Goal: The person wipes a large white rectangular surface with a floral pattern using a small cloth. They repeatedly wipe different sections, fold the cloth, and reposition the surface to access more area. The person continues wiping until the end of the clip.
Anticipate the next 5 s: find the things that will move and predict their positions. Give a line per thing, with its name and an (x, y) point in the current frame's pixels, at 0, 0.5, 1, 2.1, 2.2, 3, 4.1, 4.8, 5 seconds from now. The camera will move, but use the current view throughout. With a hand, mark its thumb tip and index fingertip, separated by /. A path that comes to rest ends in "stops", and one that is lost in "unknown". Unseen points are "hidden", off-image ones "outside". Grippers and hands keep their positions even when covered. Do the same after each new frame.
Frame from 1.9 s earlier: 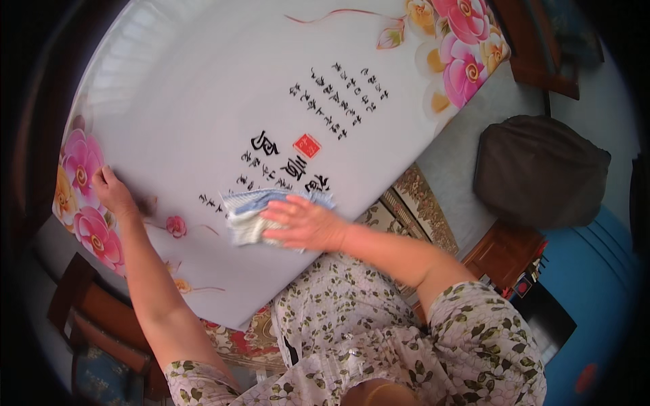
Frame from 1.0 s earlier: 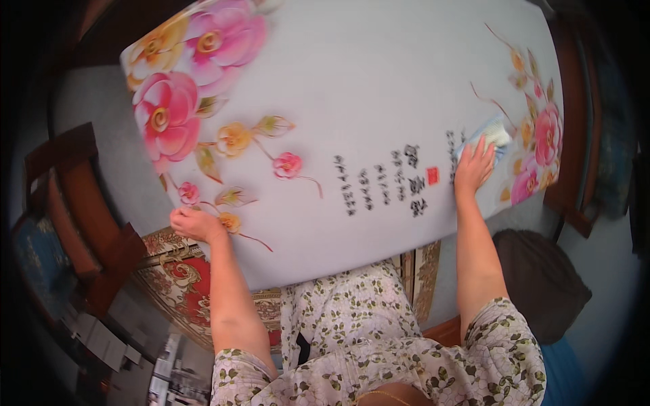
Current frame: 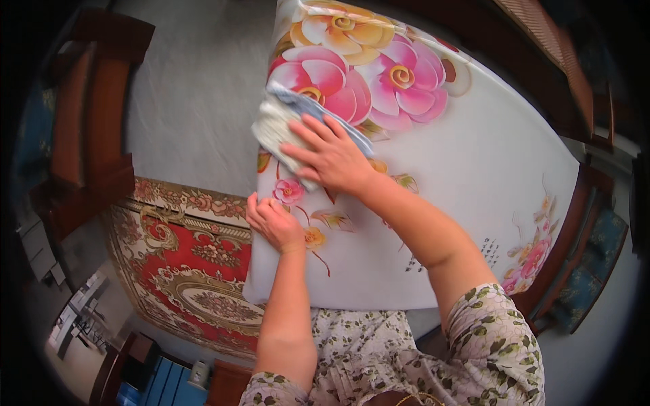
blue and white knitted cloth: (300, 127) (358, 151) (440, 154) (443, 150) (441, 149) (455, 150) (330, 10) (323, 24) (282, 94)
right hand: (301, 167)/(290, 140) (373, 193)/(372, 178) (466, 131)/(459, 128) (481, 163)/(482, 152) (478, 165)/(479, 154) (468, 171)/(468, 165) (314, 35)/(314, 13) (315, 58)/(306, 38) (284, 134)/(268, 118)

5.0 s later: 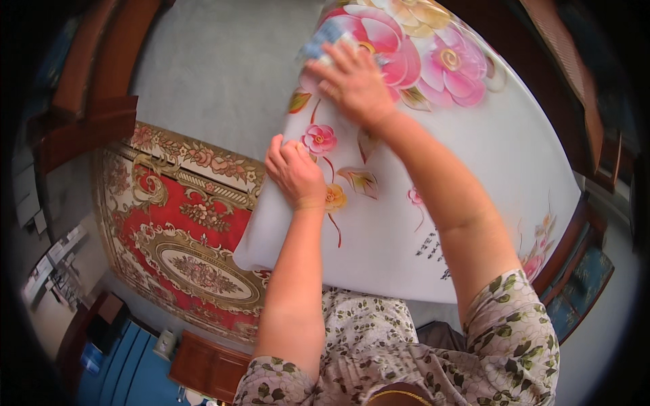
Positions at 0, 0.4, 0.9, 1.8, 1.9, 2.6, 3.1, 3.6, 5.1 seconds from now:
blue and white knitted cloth: (333, 43) (283, 165) (320, 244) (269, 198) (369, 152) (519, 168) (444, 29) (390, 208) (497, 186)
left hand: (300, 146)/(294, 144) (213, 189)/(217, 186) (238, 222)/(243, 220) (232, 220)/(237, 217) (235, 220)/(240, 216) (316, 152)/(311, 148) (305, 157)/(300, 152) (302, 151)/(296, 148) (302, 150)/(296, 147)
right hand: (324, 83)/(313, 62) (277, 206)/(268, 184) (312, 268)/(301, 252) (269, 221)/(259, 208) (358, 176)/(355, 159) (507, 152)/(517, 149) (420, 52)/(420, 32) (395, 225)/(394, 210) (481, 195)/(494, 188)

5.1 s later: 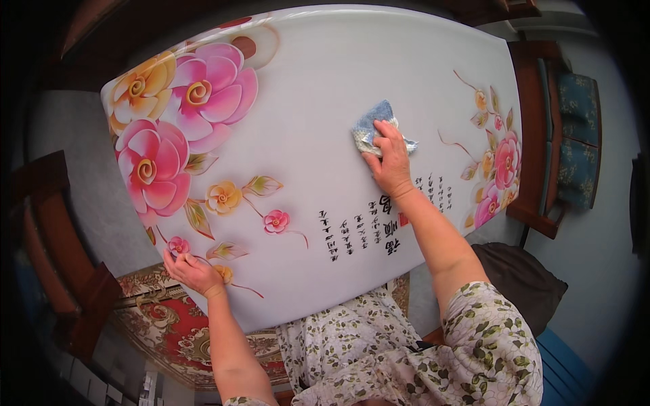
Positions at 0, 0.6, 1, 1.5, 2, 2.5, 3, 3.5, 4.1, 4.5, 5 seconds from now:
blue and white knitted cloth: (377, 130) (411, 94) (410, 95) (418, 102) (417, 101) (220, 40) (208, 36) (411, 13) (406, 14) (409, 16) (499, 44)
left hand: (186, 254)/(183, 254) (187, 256)/(183, 255) (181, 223)/(180, 225) (197, 174)/(191, 173) (193, 173)/(188, 174) (194, 173)/(188, 172) (192, 177)/(188, 177) (176, 184)/(172, 184) (451, 94)/(446, 88) (426, 102)/(427, 97) (430, 98)/(429, 98)
right hand: (367, 153)/(373, 137) (397, 107)/(408, 91) (397, 108)/(406, 93) (406, 113)/(415, 96) (406, 114)/(414, 98) (220, 65)/(213, 47) (203, 50)/(214, 43) (402, 14)/(408, 21) (392, 13)/(399, 19) (403, 18)/(406, 21) (499, 42)/(498, 41)

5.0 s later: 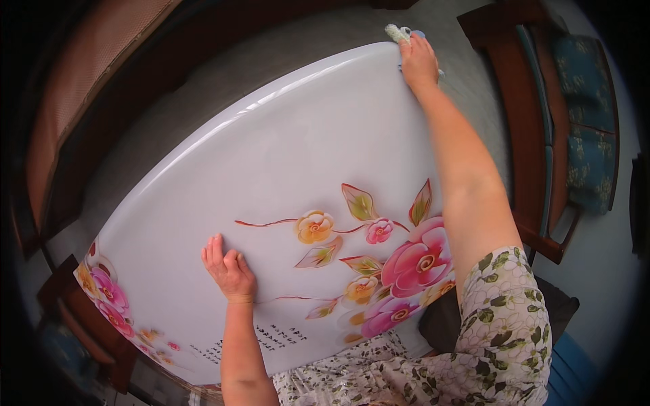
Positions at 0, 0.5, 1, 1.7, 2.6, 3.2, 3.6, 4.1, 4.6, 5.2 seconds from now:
blue and white knitted cloth: (408, 41) (436, 80) (463, 282) (409, 302) (400, 290) (395, 290) (397, 278) (450, 255) (444, 273) (395, 306)
left hand: (236, 254)/(235, 253) (233, 252)/(232, 250) (224, 243)/(219, 240) (222, 239)/(216, 234) unknown
right hand: (402, 39)/(407, 35) (434, 79)/(432, 85) (469, 268)/(467, 269) (430, 296)/(411, 289) (427, 286)/(431, 281) (401, 300)/(403, 293) (400, 286)/(406, 279) (441, 263)/(453, 255) (443, 275)/(444, 273) (394, 309)/(395, 306)

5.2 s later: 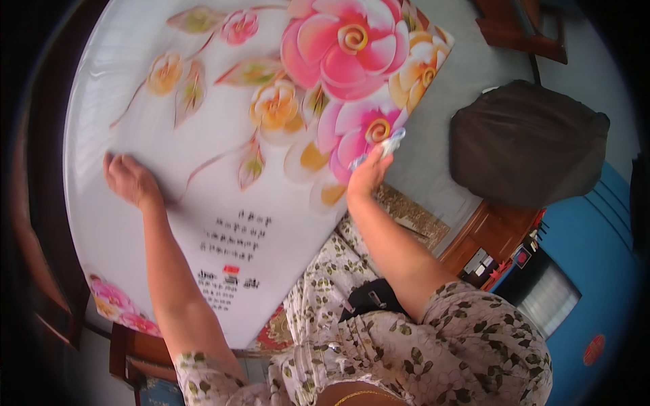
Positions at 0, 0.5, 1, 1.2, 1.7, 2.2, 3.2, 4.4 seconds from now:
blue and white knitted cloth: (384, 145) (389, 142) (392, 122) (363, 166) (272, 294) (221, 367) (226, 345) (238, 339)
left hand: (126, 155)/(123, 153) (205, 300)/(209, 302) (210, 293)/(212, 292) (211, 290)/(212, 287) (230, 350)/(233, 346) (244, 370)/(244, 368) (230, 367)/(230, 364) (208, 380)/(207, 379)
right hand: (381, 146)/(388, 147) (383, 143)/(386, 147) (384, 122)/(382, 120) (350, 169)/(352, 161) (265, 299)/(274, 288) (216, 367)/(220, 365) (219, 347)/(224, 340) (232, 343)/(236, 334)

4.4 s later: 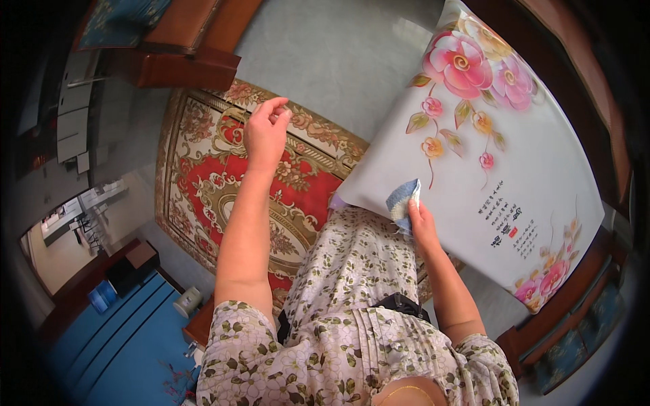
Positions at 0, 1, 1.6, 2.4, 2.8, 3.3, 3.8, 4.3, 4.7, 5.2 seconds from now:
blue and white knitted cloth: (403, 204) (396, 186) (397, 192) (398, 183) (397, 182) (403, 180) (471, 157) (425, 189) (430, 179) (428, 176)
left hand: (287, 111)/(283, 106) (389, 215)/(385, 194) (363, 181)/(362, 176) (365, 200)/(363, 191) (365, 206)/(368, 198) (380, 192)/(381, 185) (413, 147)/(420, 139) (382, 204)/(386, 202) (406, 151)/(409, 148) (405, 147)/(407, 139)
right hand: (411, 200)/(402, 199) (400, 200)/(395, 187) (431, 192)/(429, 179) (426, 210)/(425, 200) (427, 200)/(428, 197) (432, 195)/(434, 192) (519, 187)/(521, 184) (441, 228)/(442, 226) (462, 184)/(463, 182) (464, 180)/(468, 177)

